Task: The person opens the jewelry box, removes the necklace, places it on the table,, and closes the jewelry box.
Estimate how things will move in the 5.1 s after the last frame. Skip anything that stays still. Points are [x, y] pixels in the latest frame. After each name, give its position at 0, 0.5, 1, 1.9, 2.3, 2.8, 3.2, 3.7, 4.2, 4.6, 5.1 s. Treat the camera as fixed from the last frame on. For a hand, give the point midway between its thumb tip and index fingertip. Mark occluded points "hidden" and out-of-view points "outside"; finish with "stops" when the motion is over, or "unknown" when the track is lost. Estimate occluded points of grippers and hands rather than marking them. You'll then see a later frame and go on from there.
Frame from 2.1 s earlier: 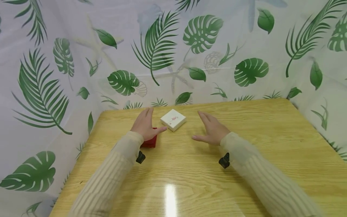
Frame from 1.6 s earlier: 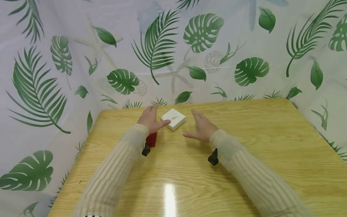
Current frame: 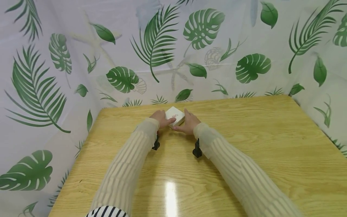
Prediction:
white jewelry box lid with pink flower print: [175, 115] [176, 115] [177, 116] [182, 118] [185, 121] [189, 126] [190, 129] [190, 132] stops
white jewelry box base with black insert: [176, 118] [177, 119] [178, 119] [183, 122] [186, 124] [189, 129] [190, 132] [190, 135] stops
left hand: [175, 116] [177, 119] [178, 120] [183, 123] [185, 125] [189, 129] [189, 131] [188, 136] [187, 137] [188, 132] [188, 131]
right hand: [184, 117] [184, 118] [186, 118] [190, 120] [194, 123] [198, 127] [199, 129] [199, 132] stops

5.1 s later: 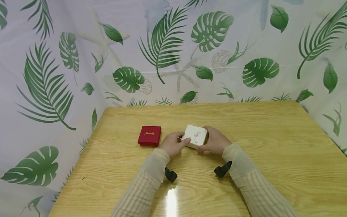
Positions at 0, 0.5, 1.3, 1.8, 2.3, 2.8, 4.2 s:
white jewelry box lid with pink flower print: [195, 135] [194, 132] [195, 130] [195, 129] [195, 129] [193, 129] [190, 130]
white jewelry box base with black insert: [195, 138] [194, 136] [194, 133] [194, 132] [194, 132] [192, 132] [188, 133]
left hand: [192, 133] [191, 130] [191, 127] [191, 128] [191, 126] [189, 123] [187, 122]
right hand: [202, 136] [202, 135] [202, 131] [202, 129] [202, 129] [200, 128] [196, 130]

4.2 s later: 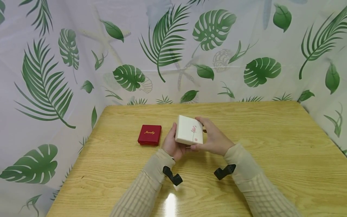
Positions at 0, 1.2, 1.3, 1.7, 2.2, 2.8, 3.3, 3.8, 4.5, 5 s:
white jewelry box lid with pink flower print: [190, 130] [190, 130] [190, 130] [191, 130] [192, 128] [196, 126] [201, 123] [209, 122] [236, 120] [251, 122]
right hand: [197, 130] [196, 130] [196, 130] [197, 130] [197, 129] [201, 127] [206, 124] [214, 123] [237, 121] [252, 124]

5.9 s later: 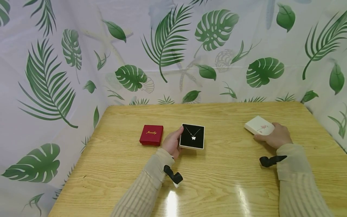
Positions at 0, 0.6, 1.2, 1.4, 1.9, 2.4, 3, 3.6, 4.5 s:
left hand: [190, 125] [190, 125] [190, 126] [190, 125] [190, 125] [192, 126] [191, 126] [188, 125] [194, 133]
right hand: [261, 129] [262, 128] [253, 119] [241, 120] [214, 128] [205, 135] [203, 136] stops

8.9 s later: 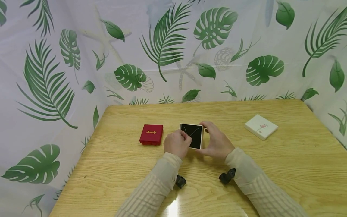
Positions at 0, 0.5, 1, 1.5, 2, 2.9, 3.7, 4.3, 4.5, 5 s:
white jewelry box base with black insert: [192, 136] [194, 133] [195, 132] stops
silver butterfly necklace: [190, 136] [190, 133] [191, 130] [194, 131] [194, 133] [193, 138] [194, 140] stops
left hand: [191, 135] [191, 131] [193, 130] [195, 132] [196, 133] [194, 127] stops
right hand: [200, 135] [202, 133] [203, 131] [204, 130] [204, 129] [205, 129] [206, 130] [206, 130] [206, 129] [207, 127]

